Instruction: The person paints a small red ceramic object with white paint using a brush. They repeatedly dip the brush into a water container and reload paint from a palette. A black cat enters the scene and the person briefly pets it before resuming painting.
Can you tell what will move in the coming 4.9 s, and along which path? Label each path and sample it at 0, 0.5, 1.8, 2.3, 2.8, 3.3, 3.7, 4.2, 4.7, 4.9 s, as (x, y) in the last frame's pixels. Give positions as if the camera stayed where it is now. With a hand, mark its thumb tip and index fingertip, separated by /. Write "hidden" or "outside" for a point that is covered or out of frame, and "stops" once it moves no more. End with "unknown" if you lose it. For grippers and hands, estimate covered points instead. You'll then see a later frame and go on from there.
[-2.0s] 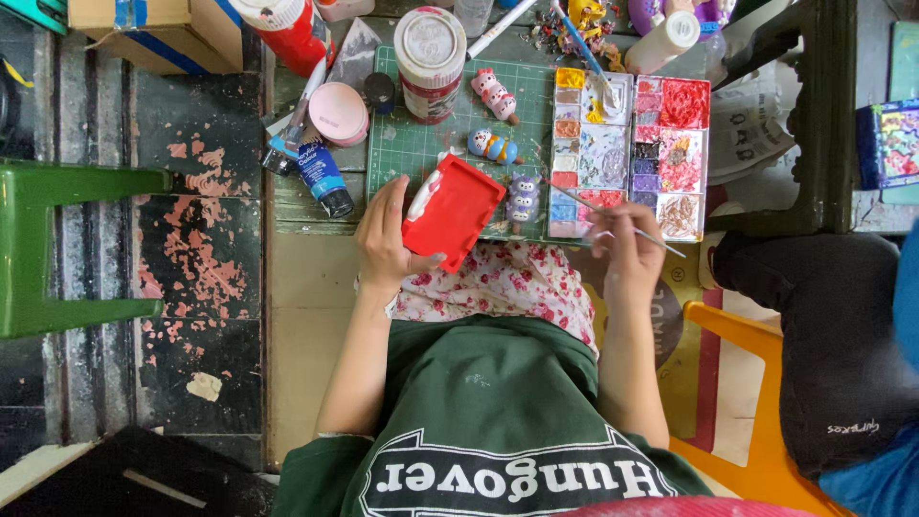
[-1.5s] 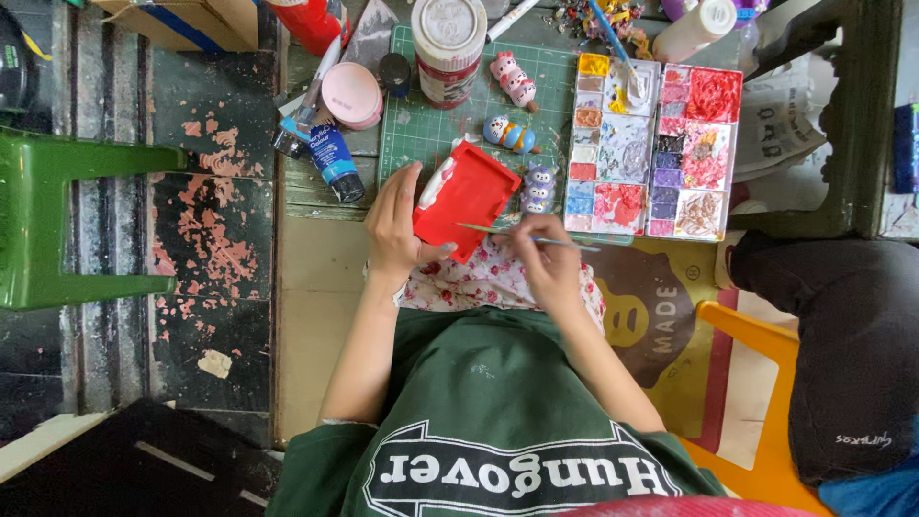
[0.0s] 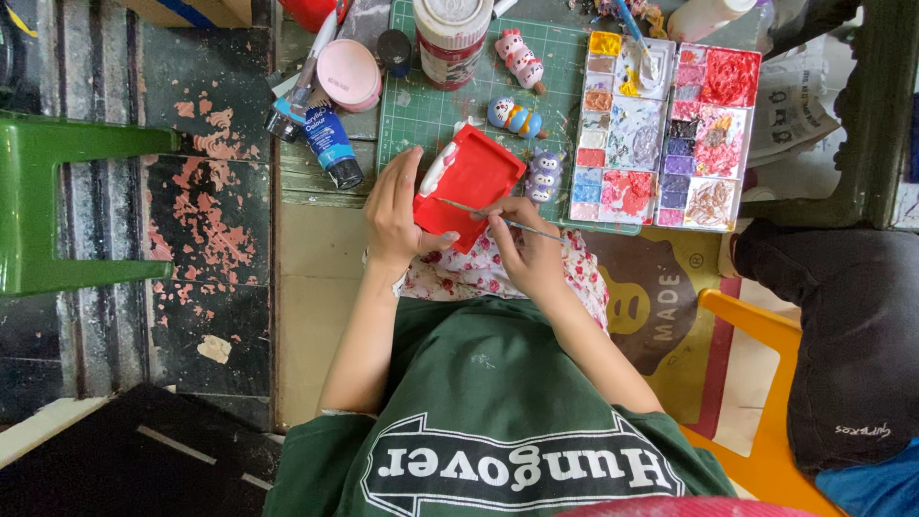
thin blue paintbrush: (497, 218) (498, 218) (575, 208) (580, 165) (574, 150) (497, 145) (544, 190) (460, 105) (619, 137) (663, 132)
red paint bottle with white cap: (314, 10) (314, 10) (314, 10) outside outside (437, 158) (479, 208) (513, 220) (730, 182) (802, 176)
left hand: (469, 229)/(415, 145) (468, 230)/(416, 146) (417, 170)/(335, 90) outside outside (451, 233)/(441, 138) (438, 190)/(464, 141) (459, 114)/(481, 115) (608, 143)/(614, 160) (651, 146)/(657, 156)
right hand: (494, 216)/(492, 212) (496, 215)/(494, 212) (577, 211)/(560, 200) (551, 179)/(563, 174) (561, 167)/(558, 160) (461, 230)/(495, 161) (480, 259)/(521, 199) (481, 269)/(509, 196) (709, 215)/(741, 172) (788, 206)/(820, 172)

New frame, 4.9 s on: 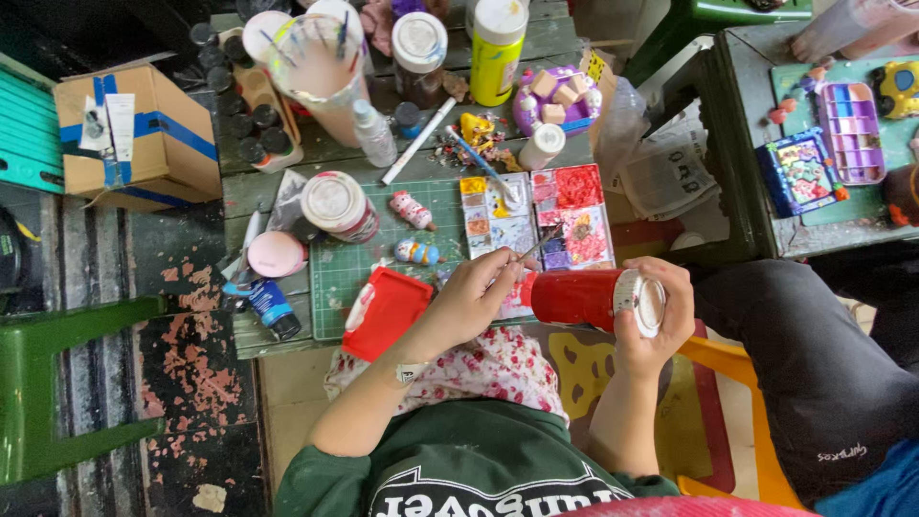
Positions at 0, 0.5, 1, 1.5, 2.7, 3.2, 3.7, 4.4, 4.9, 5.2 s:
red ceramic holder with white cat figure: (385, 313) (385, 313) (385, 313) (385, 313) (394, 324) (386, 334) stops
thin blue paintbrush: (526, 254) (638, 222) (725, 232) (651, 262) (489, 334) (446, 332) (434, 318) (433, 333) stops
red paint bottle with white cap: (595, 299) (751, 260) (918, 229) outside hidden hidden hidden hidden hidden hidden
left hand: (516, 269)/(530, 271) (635, 227)/(634, 239) (724, 235)/(720, 246) (638, 271)/(645, 273) (418, 365)/(325, 338) (408, 379)/(307, 341) (401, 379)/(310, 333) stops
right hand: (621, 305)/(645, 269) (728, 264)/(781, 245) (886, 204)/outside (621, 294)/(661, 297) (480, 332)/(489, 329) (439, 336)/(439, 330) (422, 315)/(432, 315) (406, 329)/(417, 326) (403, 332)/(413, 330) (412, 331)/(421, 330)

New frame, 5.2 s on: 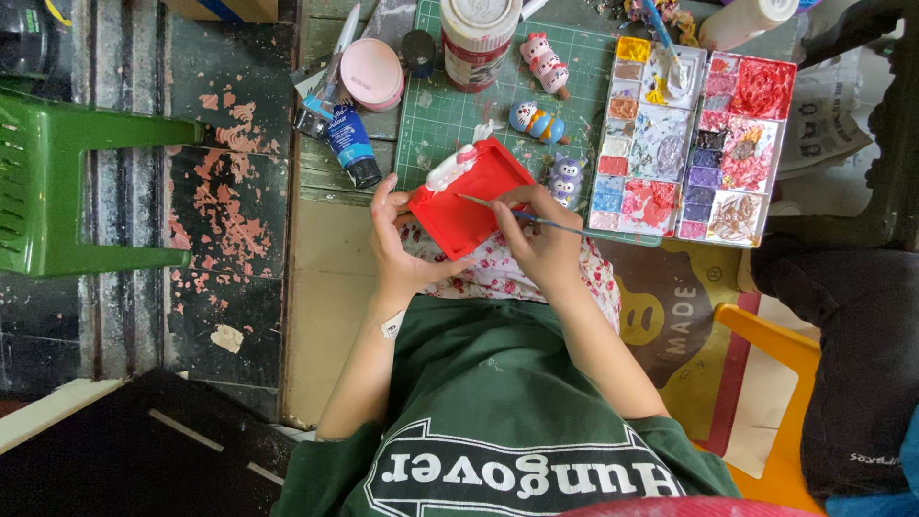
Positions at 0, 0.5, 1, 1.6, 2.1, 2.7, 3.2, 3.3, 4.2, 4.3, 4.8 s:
thin blue paintbrush: (526, 215) (548, 199) (546, 198) (547, 198) (552, 207) (576, 212) (621, 220) (636, 214) (643, 211) (644, 213) (650, 216)
left hand: (474, 255)/(390, 175) (473, 254)/(391, 176) (473, 255)/(392, 177) (476, 255)/(394, 179) (479, 255)/(397, 176) (475, 254)/(396, 177) (475, 254)/(396, 176) (475, 254)/(395, 175) (475, 254)/(394, 175) (475, 255)/(394, 177) (455, 245)/(385, 180)
right hand: (502, 202)/(512, 202) (520, 180)/(529, 181) (518, 180)/(528, 181) (519, 181)/(528, 180) (523, 186)/(536, 188) (549, 191)/(560, 194) (609, 196)/(605, 191) (625, 194)/(623, 190) (643, 204)/(642, 207) stops

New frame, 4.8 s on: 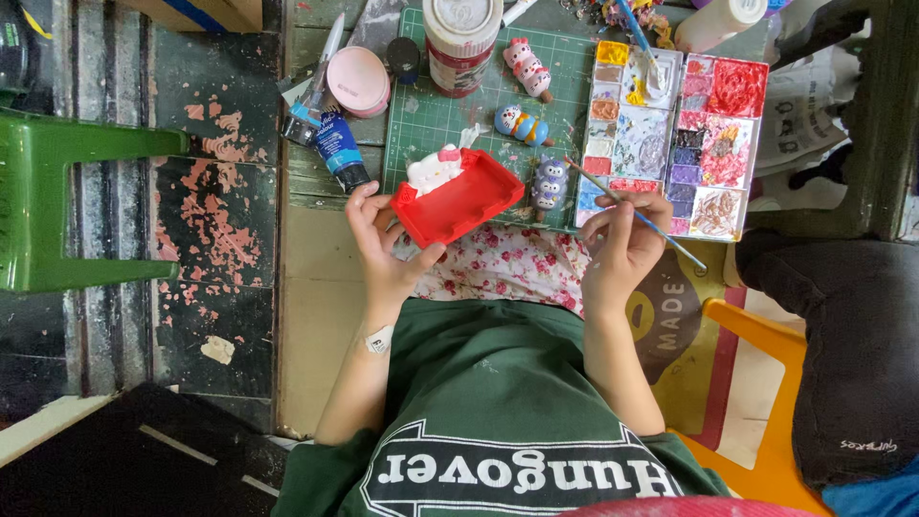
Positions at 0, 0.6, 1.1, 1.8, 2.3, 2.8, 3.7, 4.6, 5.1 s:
thin blue paintbrush: (635, 213) (648, 206) (595, 212) (540, 203) (510, 222) (666, 199) (697, 241) (678, 235) (669, 234)
left hand: (447, 246)/(376, 184) (445, 248)/(381, 175) (455, 261)/(389, 178) (458, 272)/(394, 180) (458, 271)/(395, 183) (443, 240)/(383, 184) (444, 241)/(387, 184) stops
right hand: (625, 205)/(631, 203) (659, 199)/(648, 200) (580, 201)/(584, 199) (523, 202)/(531, 199) (489, 222)/(497, 213) (671, 190)/(668, 190) (715, 230)/(709, 228) (690, 222)/(687, 221) (680, 227)/(678, 224)

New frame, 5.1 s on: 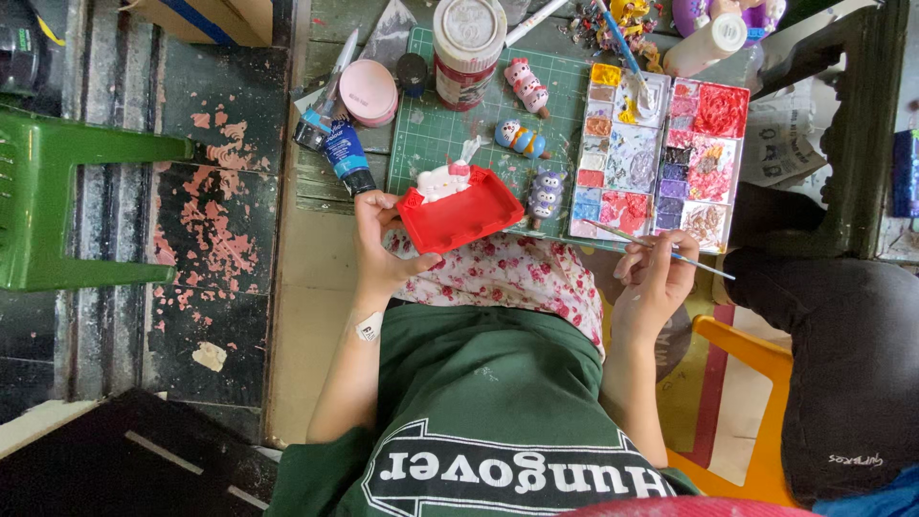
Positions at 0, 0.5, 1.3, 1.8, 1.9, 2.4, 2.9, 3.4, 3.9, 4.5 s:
thin blue paintbrush: (658, 248) (655, 254) (560, 208) (551, 211) (544, 206) (547, 205) (548, 204) (565, 230) (602, 230) (597, 254)
left hand: (445, 251)/(392, 198) (447, 258)/(391, 194) (460, 264)/(406, 197) (454, 253)/(398, 193) (455, 253)/(398, 193) (456, 257)/(398, 195) (457, 258)/(399, 196) (460, 266)/(403, 201) (468, 266)/(408, 205) (484, 246)/(484, 233)
right hand: (668, 242)/(667, 239) (657, 245)/(666, 239) (547, 202)/(548, 197) (540, 206)/(544, 199) (532, 202)/(537, 196) (528, 196)/(533, 190) (534, 194)/(539, 189) (551, 219)/(554, 216) (599, 220)/(594, 218) (607, 250)/(601, 247)

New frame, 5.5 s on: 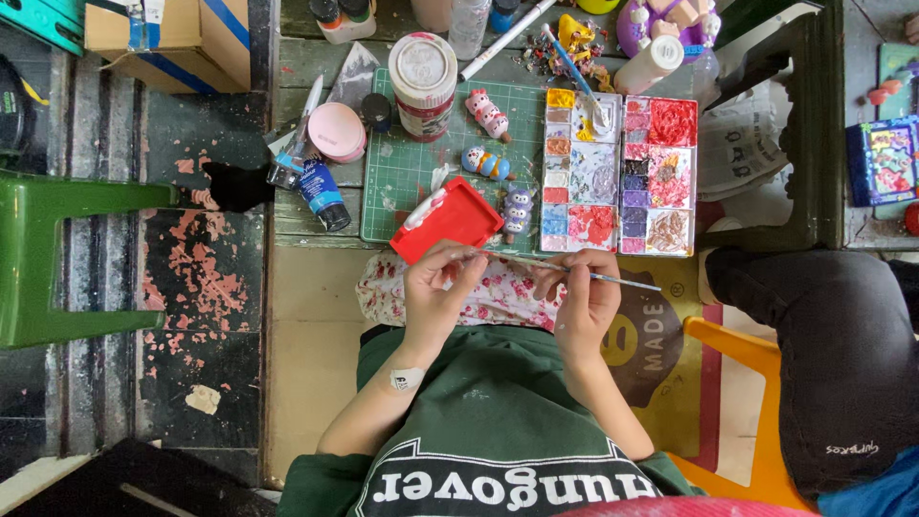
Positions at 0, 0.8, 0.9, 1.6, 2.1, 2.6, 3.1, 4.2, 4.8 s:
thin blue paintbrush: (569, 270) (598, 265) (596, 257) (572, 237) (524, 252) (557, 233) (532, 289) (521, 302) (571, 259)
left hand: (481, 265)/(480, 254) (423, 266)/(423, 265) (400, 268)/(401, 270) (456, 283)/(393, 219) (445, 278)/(399, 233) (449, 278)/(384, 230) (454, 280)/(384, 235) (456, 283)/(393, 246) (438, 274)/(372, 235)
right hand: (580, 266)/(574, 263) (594, 254)/(589, 253) (588, 247)/(586, 246) (567, 227)/(562, 229) (513, 246)/(508, 250) (553, 230)/(547, 232) (513, 278)/(511, 274) (510, 291)/(514, 288) (589, 256)/(582, 254)

